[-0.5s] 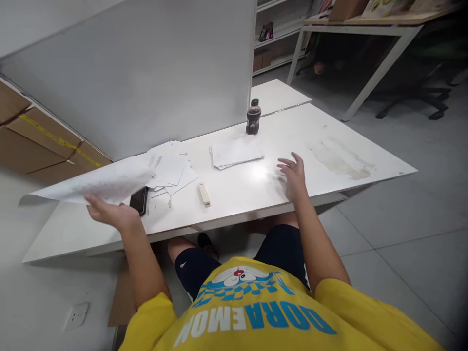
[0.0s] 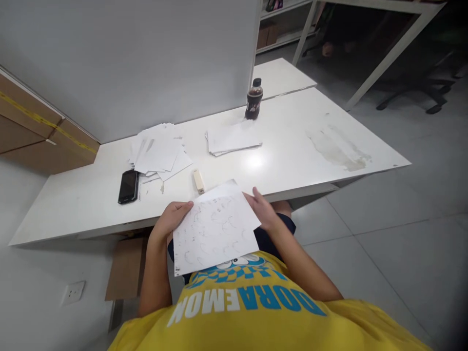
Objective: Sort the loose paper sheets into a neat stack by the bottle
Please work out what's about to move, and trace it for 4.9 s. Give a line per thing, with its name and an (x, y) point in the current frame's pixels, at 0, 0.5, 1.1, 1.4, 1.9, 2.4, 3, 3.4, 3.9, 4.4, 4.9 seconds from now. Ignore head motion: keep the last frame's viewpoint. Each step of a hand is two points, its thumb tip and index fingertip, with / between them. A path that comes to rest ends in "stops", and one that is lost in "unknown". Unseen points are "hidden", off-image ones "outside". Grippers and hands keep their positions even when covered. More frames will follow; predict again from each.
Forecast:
paper sheets with handwriting: (215, 229) (226, 222) (242, 186) (238, 200) (230, 208) (235, 199) (235, 197) (235, 195) (243, 153) (228, 140) (232, 139)
left hand: (194, 204)/(191, 215) (192, 216)/(199, 211) (214, 195)/(213, 188) (205, 201)/(205, 195) (195, 206)/(191, 197) (197, 200)/(198, 195) (205, 203)/(204, 188) (200, 206)/(205, 190) (202, 207)/(202, 193) (222, 163)/(209, 143) (201, 155)/(189, 144)

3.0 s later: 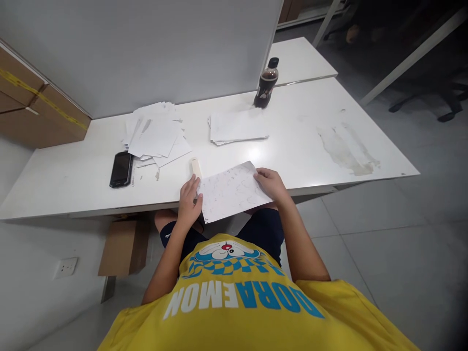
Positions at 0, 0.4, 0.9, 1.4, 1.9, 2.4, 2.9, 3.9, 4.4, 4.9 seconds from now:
paper sheets with handwriting: (233, 191) (234, 189) (247, 144) (232, 129) (236, 127) stops
blank white paper sheets: hidden hidden hidden (151, 140) (151, 140) (164, 148) (162, 141) (197, 193) (194, 186) (229, 176)
left hand: (200, 193)/(201, 178) (195, 196)/(201, 180) (197, 197)/(198, 183) (222, 152)/(210, 128) (200, 142)/(188, 127) (166, 167)/(169, 154) (161, 156)/(159, 148) (164, 190)/(161, 189) (172, 190)/(167, 186) (206, 184)/(205, 181)
right hand: (255, 174)/(250, 175) (257, 176)/(251, 175) (274, 140)/(271, 139) (253, 132)/(262, 125) (263, 129)/(263, 126) (270, 132)/(266, 131) (271, 130)/(267, 132) (216, 172)/(207, 173) (215, 176)/(213, 172) (257, 168)/(257, 171)

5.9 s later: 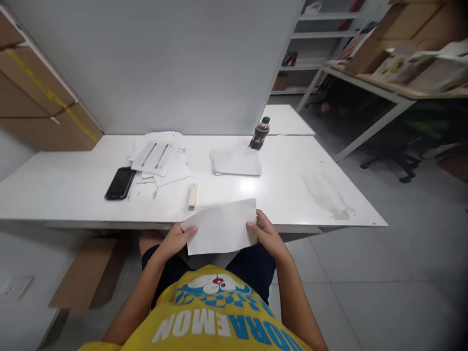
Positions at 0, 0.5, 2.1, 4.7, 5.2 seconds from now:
blank white paper sheets: (221, 226) (206, 227) (242, 201) (237, 165) (237, 165)
printed sheets with two dark bars: (155, 156) (155, 156) (155, 156) (236, 206) (232, 199)
left hand: (199, 229)/(199, 228) (174, 225)/(173, 217) (173, 246)/(177, 242) unknown
right hand: (248, 222)/(245, 214) (229, 224)/(228, 219) (267, 200)/(266, 198) (256, 194)/(254, 183) (262, 197)/(273, 179)

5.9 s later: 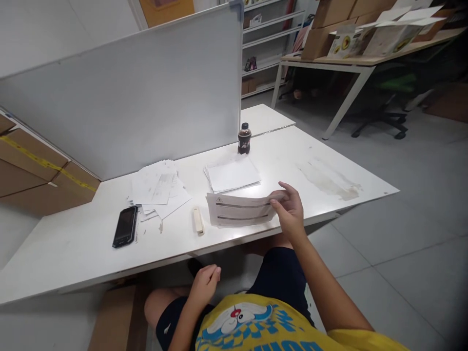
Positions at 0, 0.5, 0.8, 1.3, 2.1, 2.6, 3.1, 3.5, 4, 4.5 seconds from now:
printed sheets with two dark bars: (241, 209) (256, 214) (254, 214) (231, 248) (229, 253) (229, 233) (232, 221) (232, 224) (233, 227) (242, 186)
left hand: (217, 268)/(217, 281) (230, 217)/(225, 209) (231, 218)/(229, 213) (205, 263)/(209, 260) (193, 250)/(191, 252) (202, 227)/(202, 211) (206, 229)/(205, 213) (208, 230)/(207, 213) (206, 226)/(211, 217) (206, 225)/(190, 206)
right hand: (272, 200)/(279, 184) (291, 207)/(299, 190) (283, 211)/(292, 195) (259, 237)/(256, 232) (254, 248)/(247, 237) (247, 224)/(238, 216) (254, 217)/(245, 210) (253, 217)/(245, 212) (254, 218)/(247, 215) (263, 186)/(260, 184)

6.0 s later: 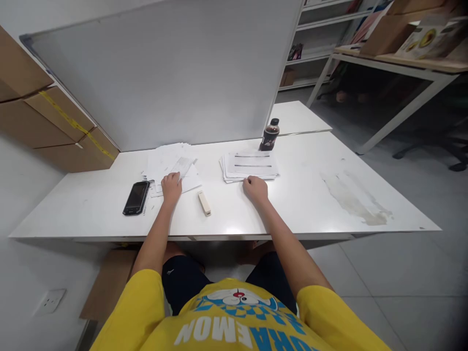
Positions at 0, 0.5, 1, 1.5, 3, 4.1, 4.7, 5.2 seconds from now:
white sheets with faint print: (178, 168) (182, 170) (180, 173) (213, 229) (245, 212) (235, 225) (236, 211) (234, 215)
left hand: (180, 180)/(180, 173) (191, 184)/(177, 169) (166, 189)/(167, 184) (187, 226)/(193, 223) (218, 219)/(216, 216) (205, 214)/(205, 207) (208, 215)/(210, 204) (207, 213)/(207, 201)
right hand: (246, 180)/(246, 187) (247, 180)/(247, 186) (247, 180)/(248, 187) (241, 195)/(239, 203) (271, 208)/(269, 203) (261, 222)/(259, 216) (260, 205)/(254, 201) (260, 208)/(254, 202)

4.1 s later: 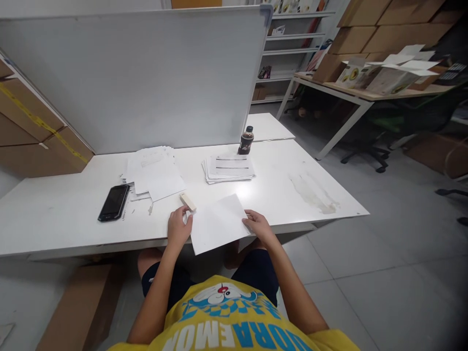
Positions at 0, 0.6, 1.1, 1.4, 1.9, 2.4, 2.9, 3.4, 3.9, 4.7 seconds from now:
white sheets with faint print: (219, 223) (219, 210) (218, 214) (217, 214) (217, 215) (230, 179) (227, 167) stops
white paper sheets: (161, 180) (161, 180) (161, 180) (161, 180) (161, 180) (161, 180) (161, 180) (161, 180) (166, 179) (167, 168)
left hand: (189, 216)/(189, 209) (192, 216)/(195, 206) (191, 214)/(191, 203) (191, 214)/(191, 203) (190, 215)/(192, 205) (189, 215)/(190, 202) (188, 215)/(190, 203) (177, 204)/(174, 191) (164, 193)/(169, 189) (164, 182)/(163, 174)
right hand: (242, 219)/(240, 214) (240, 204)/(235, 201) (241, 206)/(235, 202) (240, 206)/(235, 199) (239, 205)/(234, 199) (256, 181)/(250, 175) (249, 167)/(248, 167) (248, 176)/(249, 172) (241, 195)/(244, 187) (240, 194)/(243, 186)

